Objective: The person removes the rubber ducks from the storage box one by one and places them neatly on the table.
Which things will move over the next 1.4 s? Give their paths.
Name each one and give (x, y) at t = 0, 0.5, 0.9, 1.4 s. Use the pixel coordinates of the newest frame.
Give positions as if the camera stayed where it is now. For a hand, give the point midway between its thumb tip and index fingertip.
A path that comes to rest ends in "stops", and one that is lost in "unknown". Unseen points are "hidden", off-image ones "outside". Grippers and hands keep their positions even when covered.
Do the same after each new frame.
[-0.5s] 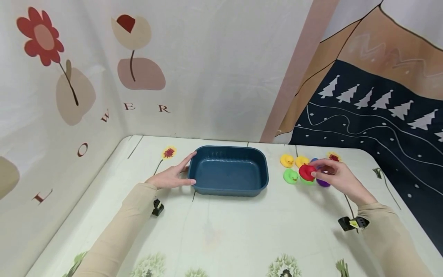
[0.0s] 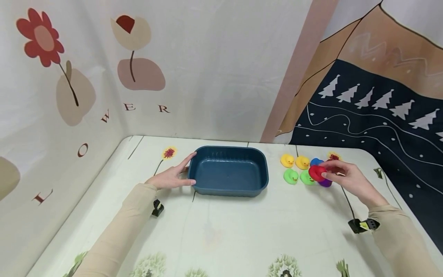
red rubber duck: (317, 173) (327, 174) (336, 174) (343, 176)
right hand: (316, 169) (327, 171) (337, 171) (343, 173)

